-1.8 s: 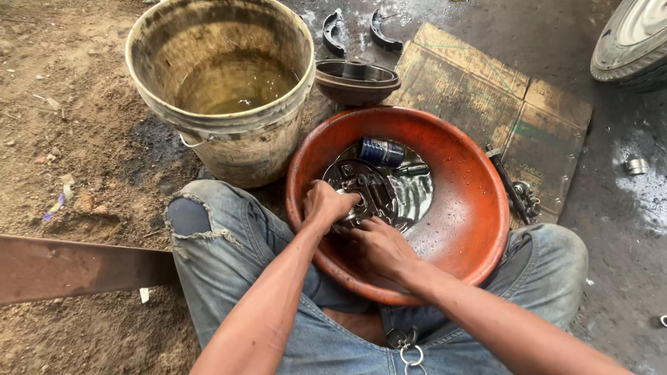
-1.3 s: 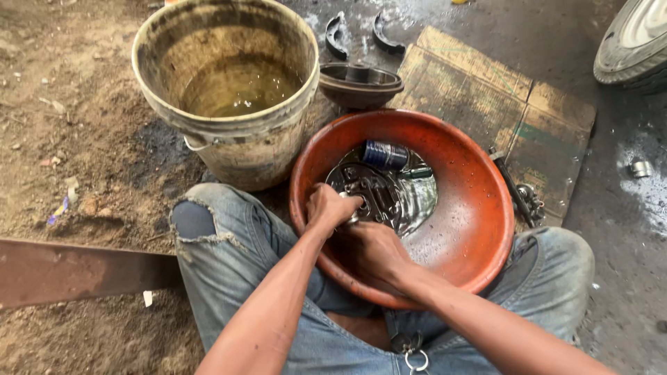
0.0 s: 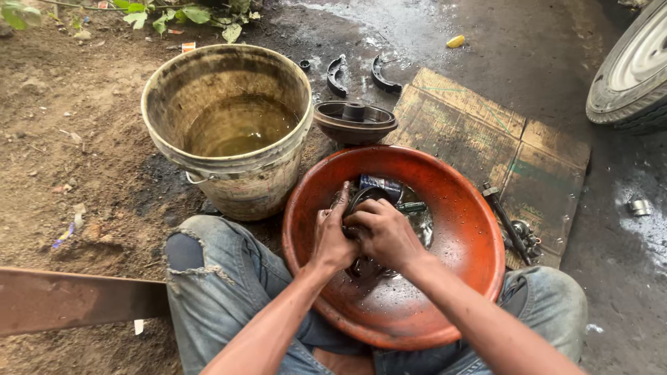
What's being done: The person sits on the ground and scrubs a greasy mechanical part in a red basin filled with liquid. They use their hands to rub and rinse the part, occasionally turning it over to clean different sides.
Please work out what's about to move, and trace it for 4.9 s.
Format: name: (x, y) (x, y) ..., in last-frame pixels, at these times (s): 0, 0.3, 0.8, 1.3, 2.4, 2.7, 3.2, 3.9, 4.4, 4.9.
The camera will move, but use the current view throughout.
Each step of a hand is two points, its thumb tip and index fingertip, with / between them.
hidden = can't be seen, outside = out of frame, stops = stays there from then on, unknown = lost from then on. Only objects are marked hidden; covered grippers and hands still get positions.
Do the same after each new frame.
round black brake backing plate with silver cylinder: (363, 227) (367, 239) (361, 249) (362, 246) (362, 243) (362, 245) (362, 246) (354, 238) (359, 238) (363, 236)
small dark oily scrubbing rag: (354, 228) (375, 214) (382, 227) (390, 236) (365, 277) (387, 260) (374, 263) (373, 253) (375, 247) hidden
left hand: (354, 236)/(342, 185) (358, 229)/(358, 194) (355, 223)/(349, 201) (358, 228)/(346, 197) (367, 234)/(361, 192) (368, 235)/(362, 194) (369, 234)/(360, 194) (360, 239)/(351, 184) (342, 229)/(357, 187) (344, 229)/(361, 185)
right hand: (357, 231)/(350, 225) (384, 203)/(371, 198) (393, 231)/(387, 224) (390, 240)/(390, 239) (387, 277)/(369, 273) (394, 265)/(377, 257) (380, 268)/(371, 259) (386, 258)/(374, 240) (371, 264)/(367, 254) (365, 274)/(359, 258)

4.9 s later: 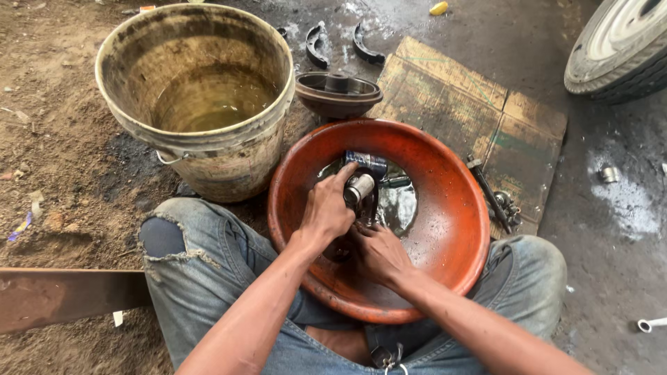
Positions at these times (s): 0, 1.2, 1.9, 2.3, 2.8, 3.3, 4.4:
round black brake backing plate with silver cylinder: (356, 211) (359, 212) (359, 208) (356, 213) (347, 213) (348, 211) (337, 209)
small dark oily scrubbing rag: hidden hidden hidden hidden (384, 220) (393, 214) (366, 215)
left hand: (336, 205)/(352, 159) (341, 212)/(344, 162) (342, 210)/(344, 161) (342, 211)/(340, 162) (329, 207)/(331, 159) (328, 206)/(339, 158) (339, 205)/(310, 166)
right hand: (358, 250)/(351, 234) (354, 266)/(357, 253) (345, 266)/(352, 244) (346, 262)/(352, 242) (386, 235)/(382, 205) (407, 215)/(394, 194) (368, 216)/(360, 208)

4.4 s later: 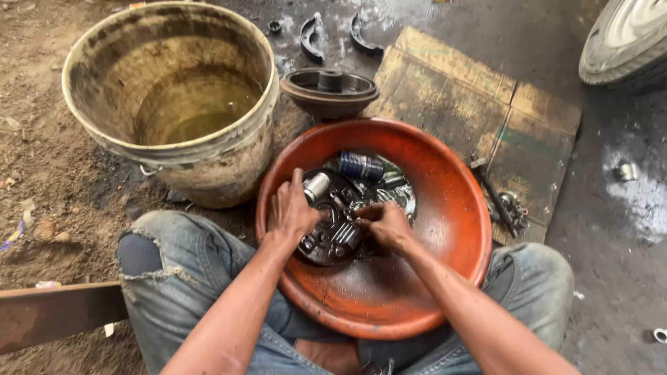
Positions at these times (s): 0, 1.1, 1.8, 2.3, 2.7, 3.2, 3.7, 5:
small dark oily scrubbing rag: (361, 220) (362, 219) (352, 209) (347, 220) (350, 229) (393, 211) (365, 229) (363, 210)
left hand: (330, 213)/(299, 172) (331, 214)/(297, 168) (329, 214)/(297, 170) (328, 213)/(298, 170) (331, 212)/(297, 169) (330, 211)/(305, 162) (318, 194)/(307, 163) (334, 206)/(313, 154)
right hand: (362, 222)/(354, 213) (358, 220)/(353, 216) (361, 219)/(357, 213) (355, 223)/(345, 214) (371, 226)/(346, 221) (398, 222)/(385, 200) (370, 235)/(358, 227) (359, 209)/(358, 206)

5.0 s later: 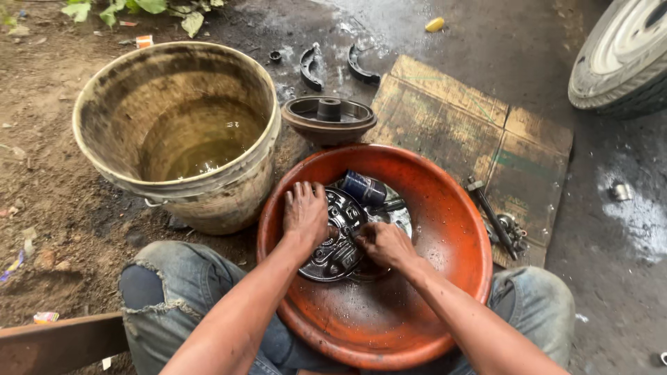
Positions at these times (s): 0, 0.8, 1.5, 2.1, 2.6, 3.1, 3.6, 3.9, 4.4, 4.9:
small dark oily scrubbing rag: (364, 235) (357, 232) (345, 229) (343, 237) (355, 228) (341, 228) (338, 228) (327, 232) hidden hidden
left hand: (335, 231)/(313, 180) (337, 233)/(311, 180) (335, 228)/(311, 181) (332, 235)/(310, 190) (329, 235)/(307, 185) (332, 236)/(310, 184) (330, 236)/(310, 186) (310, 237)/(308, 189) stops
right hand: (359, 234)/(359, 231) (355, 235)/(359, 233) (356, 231)/(341, 229) (354, 247)/(337, 233) (367, 230)/(354, 227) (342, 230)/(339, 226) (347, 224)/(341, 224) (337, 233)/(321, 219) (341, 246)/(341, 240) (326, 233)/(326, 225)

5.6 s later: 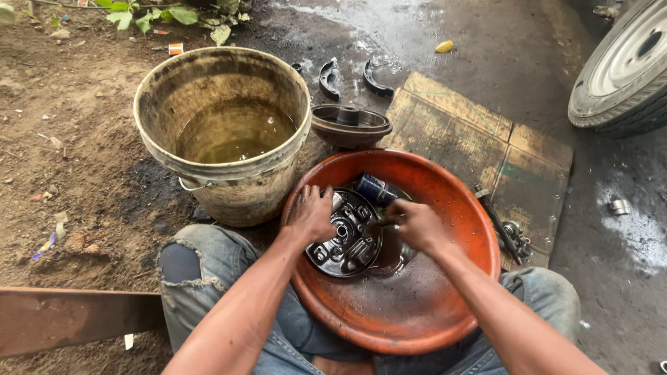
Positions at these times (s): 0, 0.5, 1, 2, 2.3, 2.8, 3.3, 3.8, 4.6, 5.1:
small dark oily scrubbing rag: (384, 223) (398, 231) (366, 254) (363, 254) (368, 249) (368, 251) (366, 246) (407, 230) (406, 232) (379, 247)
left hand: (320, 231)/(327, 184) (322, 224)/(324, 183) (359, 272)/(368, 237) (357, 278)/(366, 233) (356, 278)/(363, 230) (362, 275)/(366, 228) (363, 271)/(368, 229) (371, 262)/(365, 243) (376, 278)/(363, 242) (349, 267)/(353, 255)
right hand: (400, 222)/(391, 219) (408, 240)/(396, 228) (368, 258)/(362, 251) (364, 253)/(361, 250) (372, 243)/(370, 240) (374, 246)/(369, 241) (371, 240)/(374, 238) (410, 238)/(409, 223) (413, 238)/(405, 233) (391, 245)/(379, 237)

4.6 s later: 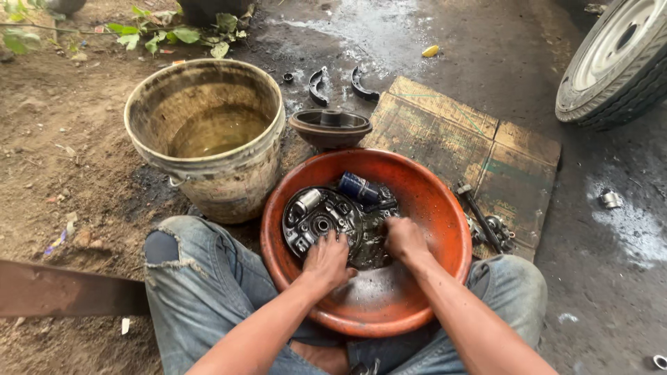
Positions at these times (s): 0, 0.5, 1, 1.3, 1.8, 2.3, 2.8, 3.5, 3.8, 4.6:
round black brake backing plate with silver cylinder: (322, 224) (317, 230) (320, 229) (321, 229) (337, 245) (347, 239) (347, 237) (343, 252) (344, 240) (334, 236)
small dark oily scrubbing rag: (384, 229) (357, 244) (361, 252) (360, 253) (382, 260) (387, 258) (369, 263) (396, 222) (383, 225) (339, 242)
left hand: (350, 272)/(338, 238) (327, 262)/(331, 252) (345, 250)/(340, 256) (337, 255)/(337, 259) (363, 278)/(359, 277) (364, 286)/(356, 269) (356, 287)/(352, 249) (320, 260)/(332, 237) (319, 247)/(345, 222) (330, 250)/(346, 230)
right hand: (390, 235)/(383, 230) (369, 242)/(358, 234) (364, 245)/(357, 231) (367, 251)/(357, 238) (379, 268)/(376, 260) (395, 261)/(381, 236) (376, 262)/(372, 250) (394, 230)/(391, 215) (392, 230)/(387, 224) (345, 238)/(340, 237)

